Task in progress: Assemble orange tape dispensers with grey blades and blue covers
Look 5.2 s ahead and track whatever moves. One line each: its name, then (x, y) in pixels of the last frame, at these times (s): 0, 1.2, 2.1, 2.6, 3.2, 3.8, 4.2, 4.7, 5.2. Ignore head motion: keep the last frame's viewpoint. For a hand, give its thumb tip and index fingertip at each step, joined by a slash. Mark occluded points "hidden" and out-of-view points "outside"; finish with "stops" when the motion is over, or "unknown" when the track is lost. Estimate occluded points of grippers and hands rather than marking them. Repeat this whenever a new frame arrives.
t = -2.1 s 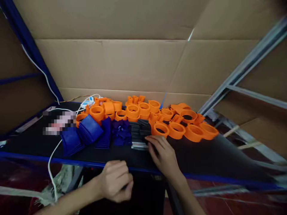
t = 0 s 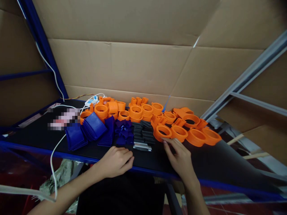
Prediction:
orange tape dispenser body: (161, 131) (161, 131) (126, 161) (119, 171) (122, 172) (122, 177) stops
grey serrated blade: hidden hidden hidden (139, 145) (141, 144) (133, 143) (130, 141) stops
left hand: (132, 158)/(128, 161) (132, 158)/(128, 161) (115, 141)/(132, 141) (124, 145)/(130, 144) (128, 149)/(133, 147) (130, 151)/(134, 144) (127, 147)/(131, 145) stops
right hand: (164, 143)/(162, 140) (165, 142)/(162, 136) (143, 183)/(140, 173) (148, 150)/(143, 147) (147, 147)/(147, 147) (138, 145)/(134, 143) (150, 137)/(146, 129) (149, 123)/(149, 122) (147, 123)/(146, 122)

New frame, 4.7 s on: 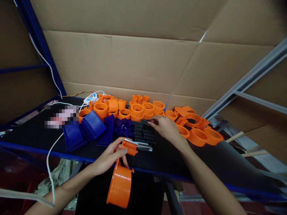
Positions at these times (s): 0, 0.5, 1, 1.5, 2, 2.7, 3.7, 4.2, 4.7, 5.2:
orange tape dispenser body: (121, 177) (122, 177) (125, 174) (128, 172) (123, 174) (117, 175) (117, 177) (121, 171) (119, 174) (117, 174)
grey serrated blade: (130, 141) (130, 141) (129, 139) (128, 137) (125, 137) (121, 137) (123, 139) (120, 136) stops
black plastic strip: hidden (144, 122) (145, 123) (128, 141) (125, 142) (121, 142) (123, 143) (120, 140) stops
small blue end cap: hidden hidden hidden hidden hidden hidden (121, 119) (133, 140) (130, 139) (129, 140)
left hand: (128, 148)/(132, 145) (129, 148)/(132, 145) (127, 145)/(130, 142) (127, 145)/(128, 142) (126, 145)/(128, 140) (120, 141)/(124, 140) (122, 141)/(125, 143) (120, 139)/(124, 139) (123, 140)/(123, 140) (122, 140)/(120, 141)
right hand: (149, 122)/(150, 121) (148, 122)/(147, 121) (150, 123)/(150, 120) (137, 141)/(136, 134) (135, 147)/(133, 144) (132, 156)/(126, 151) (120, 122)/(117, 113) (134, 147)/(130, 131) (129, 143)/(127, 134) (127, 144)/(127, 134)

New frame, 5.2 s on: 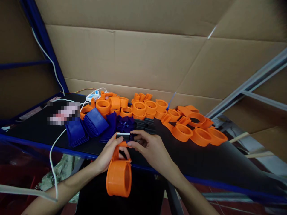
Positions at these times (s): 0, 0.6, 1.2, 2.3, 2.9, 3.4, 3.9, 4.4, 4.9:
orange tape dispenser body: (119, 171) (122, 171) (134, 181) (127, 167) (116, 174) (126, 160) (131, 160) (132, 162) (132, 164)
grey serrated blade: (123, 134) (123, 136) (128, 138) hidden (110, 136) (108, 138) (107, 140) (106, 141) (107, 138)
black plastic strip: (123, 138) (123, 140) (128, 144) hidden hidden hidden hidden hidden hidden
small blue end cap: (131, 138) (130, 142) (137, 144) hidden (102, 148) (105, 139) (109, 142) (111, 152) (110, 147)
blue plastic cover: hidden hidden hidden (95, 118) (96, 117) (106, 103) (131, 140) (132, 146) (133, 145)
left hand: (124, 138)/(122, 139) (127, 142)/(125, 140) (124, 148)/(134, 140) (95, 130)/(121, 127) (100, 144)/(119, 143) (111, 139)/(118, 131) (114, 142)/(113, 134) (119, 152)/(112, 141) (118, 148)/(112, 141)
right hand: (129, 142)/(130, 132) (129, 146)/(130, 133) (137, 148)/(135, 134) (130, 153)/(121, 163) (100, 118)/(107, 116) (114, 103)/(113, 102) (146, 151)/(138, 148) (149, 159)/(141, 151) (148, 157)/(142, 151)

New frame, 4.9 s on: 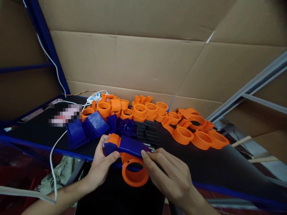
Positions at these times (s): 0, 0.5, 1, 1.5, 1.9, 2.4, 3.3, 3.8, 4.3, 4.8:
orange tape dispenser body: (132, 166) (133, 169) (123, 176) (126, 182) (140, 183) (182, 157) (174, 145) (174, 145) (174, 146) (169, 135)
orange tape dispenser body: (180, 134) (180, 134) (180, 134) (180, 134) (180, 134) (180, 134) (186, 131) (158, 179) (121, 181) (122, 182)
grey serrated blade: (107, 140) (108, 141) (111, 173) (114, 177) (115, 151) hidden hidden hidden hidden hidden
small blue end cap: (110, 149) (111, 152) (117, 194) (120, 202) (120, 161) hidden hidden hidden hidden hidden
blue plastic cover: (133, 147) (134, 149) (143, 180) (146, 191) (140, 164) (179, 140) (171, 130) (171, 130) (170, 128) (165, 122)
left hand: (117, 150)/(112, 143) (119, 150)/(113, 143) (131, 201)/(125, 156) (131, 212)/(133, 164) (127, 164)/(127, 147) (130, 160)/(139, 156) (137, 165)/(142, 170) (123, 160)/(138, 144) (119, 144)/(135, 151) (122, 147)/(135, 154)
right hand: (148, 160)/(142, 153) (149, 164)/(142, 157) (136, 163)/(138, 162) (140, 172)/(144, 170) (152, 188)/(144, 168) (188, 148)/(188, 144) (186, 135)/(181, 123) (162, 206)/(159, 159) (171, 153)/(172, 134) (169, 140)/(169, 129)

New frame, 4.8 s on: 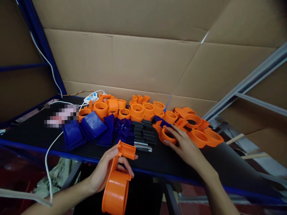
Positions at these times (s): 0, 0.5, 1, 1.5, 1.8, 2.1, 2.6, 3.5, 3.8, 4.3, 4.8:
orange tape dispenser body: (117, 183) (122, 180) (121, 179) (122, 179) (123, 180) (124, 181) (122, 179) (122, 180) (126, 184) stops
grey serrated blade: hidden hidden hidden hidden (140, 144) (140, 141) (139, 144) (142, 146) (135, 147) (132, 147) (131, 146)
left hand: (119, 147)/(132, 154) (123, 148)/(131, 148) (122, 148)/(129, 147) (122, 147)/(129, 147) (124, 147)/(131, 148) (125, 148)/(130, 149) (124, 147)/(129, 149) (124, 148)/(130, 149) (128, 150)/(133, 150) stops
right hand: (166, 139)/(165, 128) (148, 131)/(145, 126) (147, 148)/(145, 150) (150, 146)/(147, 147) (148, 143)/(146, 145) (147, 140)/(146, 143) (151, 147)/(147, 147) (151, 146)/(152, 148) (142, 147)/(141, 147) (140, 140)/(136, 134) (149, 128)/(144, 124)

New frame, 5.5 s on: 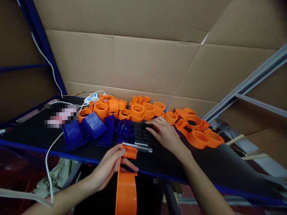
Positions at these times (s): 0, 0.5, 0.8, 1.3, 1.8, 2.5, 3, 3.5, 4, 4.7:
orange tape dispenser body: (126, 183) (131, 180) (128, 179) (122, 181) (117, 181) (119, 180) (115, 183) (116, 182) (117, 187) (118, 189)
grey serrated blade: (130, 145) (128, 141) (125, 141) (123, 142) (119, 141) (118, 140) (118, 140) (119, 139) (121, 143) (121, 145)
black plastic strip: (144, 127) (128, 145) (126, 145) (123, 146) (120, 145) (120, 144) (120, 144) (121, 144) (123, 147) (121, 150)
small blue end cap: hidden hidden hidden hidden (124, 123) (130, 143) (131, 148) (132, 149) (128, 152) (128, 154)
left hand: (127, 148)/(131, 149) (125, 148)/(129, 144) (124, 148)/(126, 144) (123, 146)/(126, 146) (119, 143)/(126, 148) (117, 141)/(124, 143) (117, 141)/(129, 150) (118, 141)/(130, 151) (121, 144)/(123, 147) (125, 152)/(124, 149)
right hand: (148, 128)/(145, 124) (132, 147)/(133, 145) (134, 150)/(130, 149) (135, 155)/(125, 154) (126, 126)/(123, 124) (133, 146)/(129, 140) (133, 152)/(128, 140) (132, 152)/(130, 141) (132, 156)/(129, 147) (133, 159)/(129, 151)

